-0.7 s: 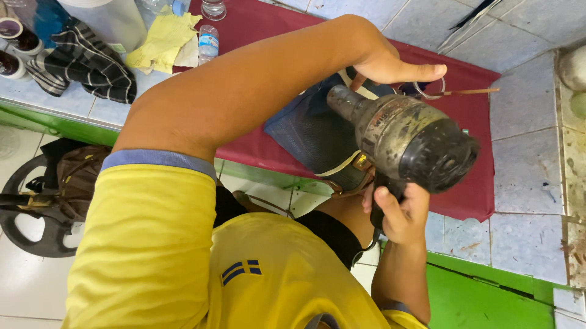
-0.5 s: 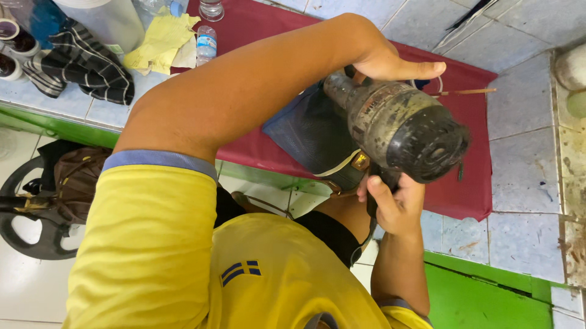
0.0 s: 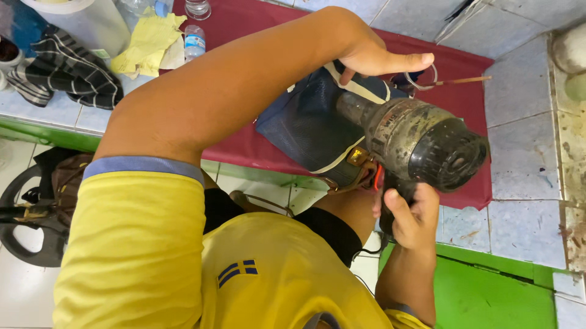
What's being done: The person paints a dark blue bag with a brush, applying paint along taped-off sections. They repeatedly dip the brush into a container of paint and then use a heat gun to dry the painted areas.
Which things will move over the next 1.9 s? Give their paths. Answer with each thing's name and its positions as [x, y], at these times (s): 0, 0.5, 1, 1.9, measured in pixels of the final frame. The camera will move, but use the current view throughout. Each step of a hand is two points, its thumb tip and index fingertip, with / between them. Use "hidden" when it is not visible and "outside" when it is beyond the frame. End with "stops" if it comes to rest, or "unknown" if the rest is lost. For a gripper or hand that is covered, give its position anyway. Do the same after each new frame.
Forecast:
worn grey and black heat gun: [417, 144] [451, 153] [455, 157] [464, 163]
dark blue bag with masking tape: [319, 126] [337, 123] [345, 122] [341, 112]
left hand: [437, 66]/[384, 70] [409, 79]/[335, 82] [358, 103]/[333, 74] [305, 23]/[331, 42]
right hand: [392, 191]/[387, 187] [421, 197]/[419, 204] [428, 203]/[423, 207] [438, 205]/[430, 205]

